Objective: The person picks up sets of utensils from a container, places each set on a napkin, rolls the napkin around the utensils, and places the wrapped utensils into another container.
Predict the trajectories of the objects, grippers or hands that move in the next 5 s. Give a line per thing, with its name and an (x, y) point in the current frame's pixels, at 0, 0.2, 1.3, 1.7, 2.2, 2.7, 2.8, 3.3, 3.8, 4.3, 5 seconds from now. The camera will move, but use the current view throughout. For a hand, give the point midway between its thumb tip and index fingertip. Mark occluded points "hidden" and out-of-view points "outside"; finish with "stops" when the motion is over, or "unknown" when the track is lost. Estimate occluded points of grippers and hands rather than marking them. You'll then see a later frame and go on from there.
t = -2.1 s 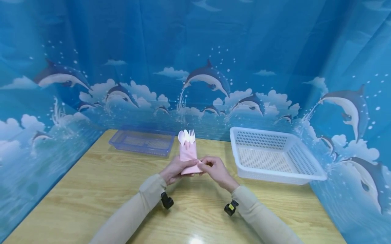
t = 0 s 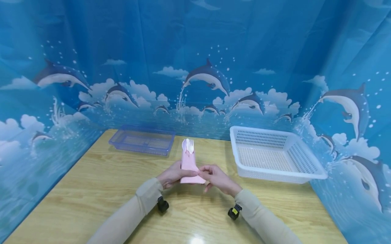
pink napkin bundle with plastic utensils: (189, 163) (188, 162) (186, 161) (186, 158) (188, 155) (188, 156) (188, 155) (188, 157) (188, 157) (192, 157) (196, 157)
left hand: (195, 170) (194, 169) (193, 169) (194, 165) (196, 161) (196, 161) (196, 161) (196, 162) (197, 162) (198, 163) (200, 164)
right hand: (196, 176) (196, 179) (196, 176) (195, 170) (198, 168) (196, 167) (195, 167) (196, 168) (194, 169) (193, 171) (197, 171)

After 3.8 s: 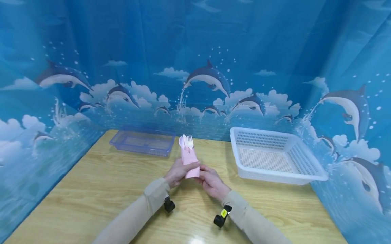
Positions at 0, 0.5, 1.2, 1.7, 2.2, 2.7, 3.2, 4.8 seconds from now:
pink napkin bundle with plastic utensils: (189, 157) (192, 158) (196, 158) (207, 151) (223, 141) (243, 139) (252, 150) hidden
right hand: (194, 170) (193, 171) (197, 171) (208, 164) (225, 154) (244, 150) (254, 158) unknown

